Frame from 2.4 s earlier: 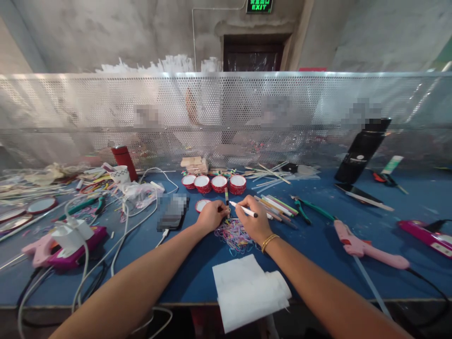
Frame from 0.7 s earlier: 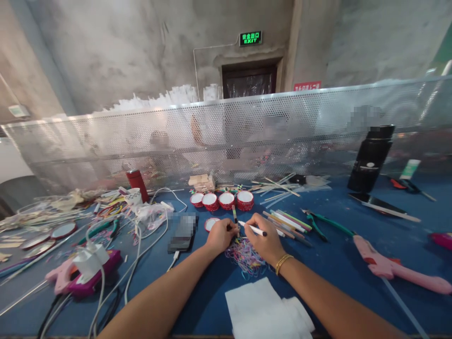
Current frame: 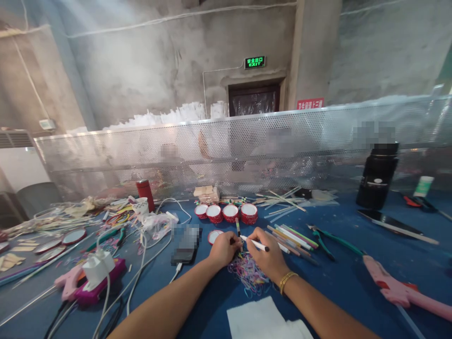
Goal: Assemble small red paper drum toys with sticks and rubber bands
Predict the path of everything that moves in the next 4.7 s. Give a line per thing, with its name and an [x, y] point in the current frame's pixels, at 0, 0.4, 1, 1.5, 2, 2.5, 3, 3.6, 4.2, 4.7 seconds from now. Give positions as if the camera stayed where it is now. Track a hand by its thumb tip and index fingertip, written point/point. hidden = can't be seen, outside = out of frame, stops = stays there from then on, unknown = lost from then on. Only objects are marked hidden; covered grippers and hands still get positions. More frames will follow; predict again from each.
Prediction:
white marker pen with dark end: [255, 243] [255, 242] [256, 242] [256, 242] [256, 241] [264, 233] [260, 234] [259, 235] [259, 236] [265, 237]
left hand: [241, 244]/[240, 246] [242, 243]/[240, 246] [242, 243]/[240, 245] [243, 242]/[240, 246] [244, 242]/[240, 245] [245, 239]/[241, 243] [249, 235]/[243, 239] [251, 235]/[247, 240] [251, 235]/[249, 240] [249, 235]/[245, 241]
right hand: [250, 239]/[254, 245] [251, 238]/[254, 245] [251, 238]/[254, 244] [251, 238]/[254, 244] [252, 238]/[255, 244] [255, 231]/[251, 229] [248, 242]/[249, 232] [249, 243]/[249, 233] [248, 241]/[249, 234] [258, 232]/[250, 226]

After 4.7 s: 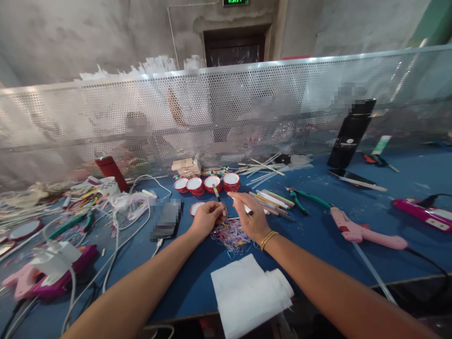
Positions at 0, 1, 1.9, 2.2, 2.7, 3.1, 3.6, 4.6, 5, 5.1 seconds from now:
white marker pen with dark end: [244, 205] [236, 209] [236, 207] [234, 208] [235, 208] [234, 208] [234, 211] stops
left hand: [228, 205]/[225, 211] [229, 208]/[225, 213] [231, 210]/[225, 214] [230, 210]/[225, 214] [230, 210]/[225, 214] [229, 209]/[224, 214] [230, 210]/[224, 217] [229, 211]/[223, 215] [229, 215]/[223, 214] [229, 215]/[223, 215]
right hand: [237, 201]/[229, 196] [234, 208]/[234, 209] [233, 207]/[235, 210] [232, 208]/[233, 210] stops

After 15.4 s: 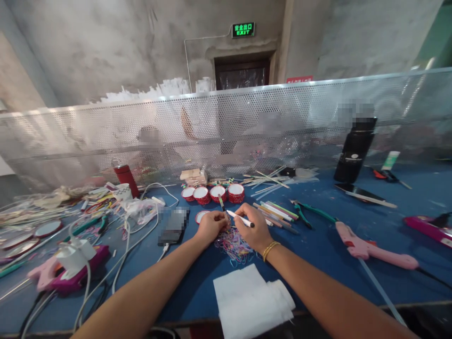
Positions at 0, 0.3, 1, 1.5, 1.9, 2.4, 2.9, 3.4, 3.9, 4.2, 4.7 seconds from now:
right hand: [238, 216]/[238, 220] [235, 217]/[235, 221] [236, 216]/[237, 220] [236, 217]/[237, 221] [236, 217]/[237, 222] [237, 216]/[238, 220] [237, 216]/[238, 220] [236, 217]/[236, 220] [237, 215]/[237, 218] [237, 213]/[233, 210] [238, 213]/[233, 213]

